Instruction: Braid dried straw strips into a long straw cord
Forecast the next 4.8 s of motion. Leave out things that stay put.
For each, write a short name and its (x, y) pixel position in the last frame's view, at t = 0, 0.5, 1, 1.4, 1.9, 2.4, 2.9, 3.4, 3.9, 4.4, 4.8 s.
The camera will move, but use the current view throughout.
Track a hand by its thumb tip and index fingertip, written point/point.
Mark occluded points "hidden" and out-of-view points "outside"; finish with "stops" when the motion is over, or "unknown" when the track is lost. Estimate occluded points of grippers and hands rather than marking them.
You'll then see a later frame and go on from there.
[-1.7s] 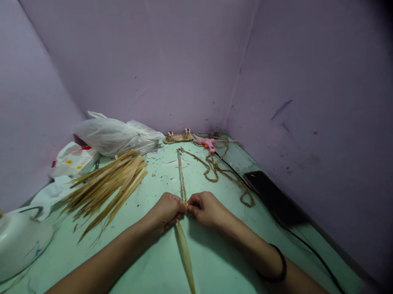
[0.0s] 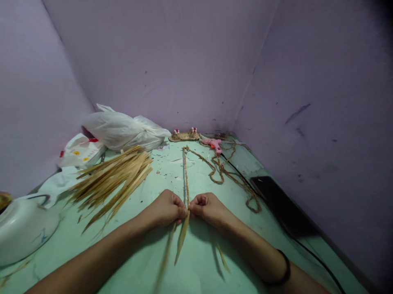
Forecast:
dried straw strip: hidden hidden hidden hidden hidden hidden hidden (149, 177) (154, 243) (149, 237) (155, 238)
left hand: (186, 215)/(183, 221) (191, 216)/(184, 226) (185, 215)/(187, 216) (186, 216)/(187, 218) (188, 214)/(184, 215) (182, 215)/(186, 219) (147, 176)/(148, 178) (149, 181)/(150, 182) (182, 212)/(168, 219) (178, 211)/(176, 210) (179, 213)/(179, 211)
right hand: (191, 211)/(192, 213) (185, 205)/(191, 208) (187, 213)/(189, 210) (194, 216)/(194, 221) (191, 209)/(194, 221) (185, 212)/(189, 215) (184, 208)/(188, 217) stops

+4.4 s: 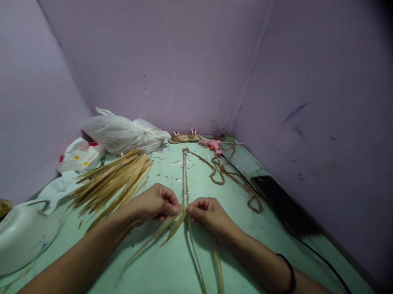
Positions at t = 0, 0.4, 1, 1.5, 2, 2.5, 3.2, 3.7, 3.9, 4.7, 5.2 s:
dried straw strip: (151, 240) (157, 242) (165, 254) (180, 253) hidden hidden hidden hidden hidden hidden hidden
left hand: (180, 213)/(178, 212) (181, 215)/(180, 213) (184, 217)/(184, 221) (194, 215)/(186, 213) (192, 217)/(184, 216) (190, 215)/(189, 220) (187, 217)/(185, 220) (190, 217)/(185, 221) (188, 220)/(186, 222) (178, 234)/(185, 230) (190, 229)/(191, 232)
right hand: (186, 209)/(190, 216) (186, 210)/(190, 217) (186, 211)/(190, 218) (188, 213)/(189, 214) (188, 214)/(192, 216) (190, 217)/(191, 216) (193, 227)/(192, 236) (193, 202)/(193, 209) (188, 217)/(190, 222) (186, 214)/(186, 217) (183, 213)/(186, 218)

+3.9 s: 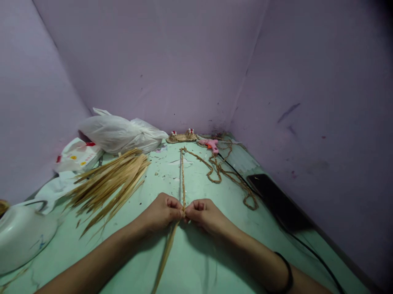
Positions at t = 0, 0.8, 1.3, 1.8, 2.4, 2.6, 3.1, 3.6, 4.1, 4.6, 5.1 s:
left hand: (184, 217)/(183, 220) (174, 232)/(181, 228) (186, 226)/(187, 229) (188, 216)/(184, 223) (182, 218)/(184, 221) (183, 218)/(185, 223) (184, 218)/(182, 222) (180, 226)/(177, 238) (183, 212)/(185, 216) (182, 224)/(180, 226) (183, 222)/(181, 224)
right hand: (184, 215)/(186, 220) (182, 212)/(182, 215) (180, 211)/(183, 216) (181, 215)/(183, 216) (190, 222)/(190, 231) (190, 231)/(187, 234) (187, 205)/(188, 214) (184, 218)/(184, 222) (179, 217)/(185, 222) (186, 220)/(184, 225) (195, 220)/(194, 225)

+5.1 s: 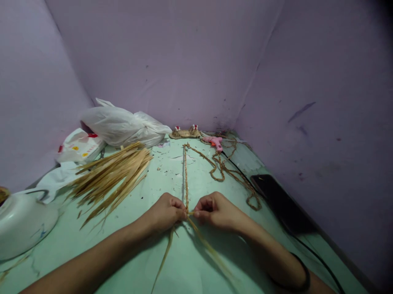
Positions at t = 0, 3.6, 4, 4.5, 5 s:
dried straw strip: hidden (126, 187) (176, 174) (212, 216) (233, 239)
right hand: (197, 217)/(196, 222) (145, 182)/(141, 183) (191, 165)/(192, 164) (232, 178)/(227, 176) (207, 205)/(210, 203)

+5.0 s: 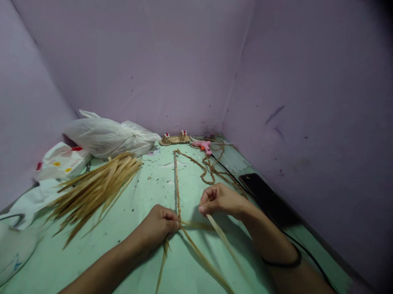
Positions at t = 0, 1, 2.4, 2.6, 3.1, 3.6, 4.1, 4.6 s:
dried straw strip: (225, 242) (209, 264) hidden hidden hidden hidden hidden hidden
left hand: (180, 226)/(176, 232) (181, 226)/(177, 234) (182, 225)/(177, 229) (178, 225)/(176, 230) (179, 244)/(182, 244) (179, 217)/(181, 217) (185, 228)/(180, 233) (180, 231)/(181, 236)
right hand: (198, 211)/(202, 208) (190, 225)/(186, 231) (182, 227)/(185, 223) (182, 225)/(184, 224) (181, 225)/(183, 224) (181, 226)/(183, 225) (185, 229)/(186, 229) (187, 244)/(185, 252)

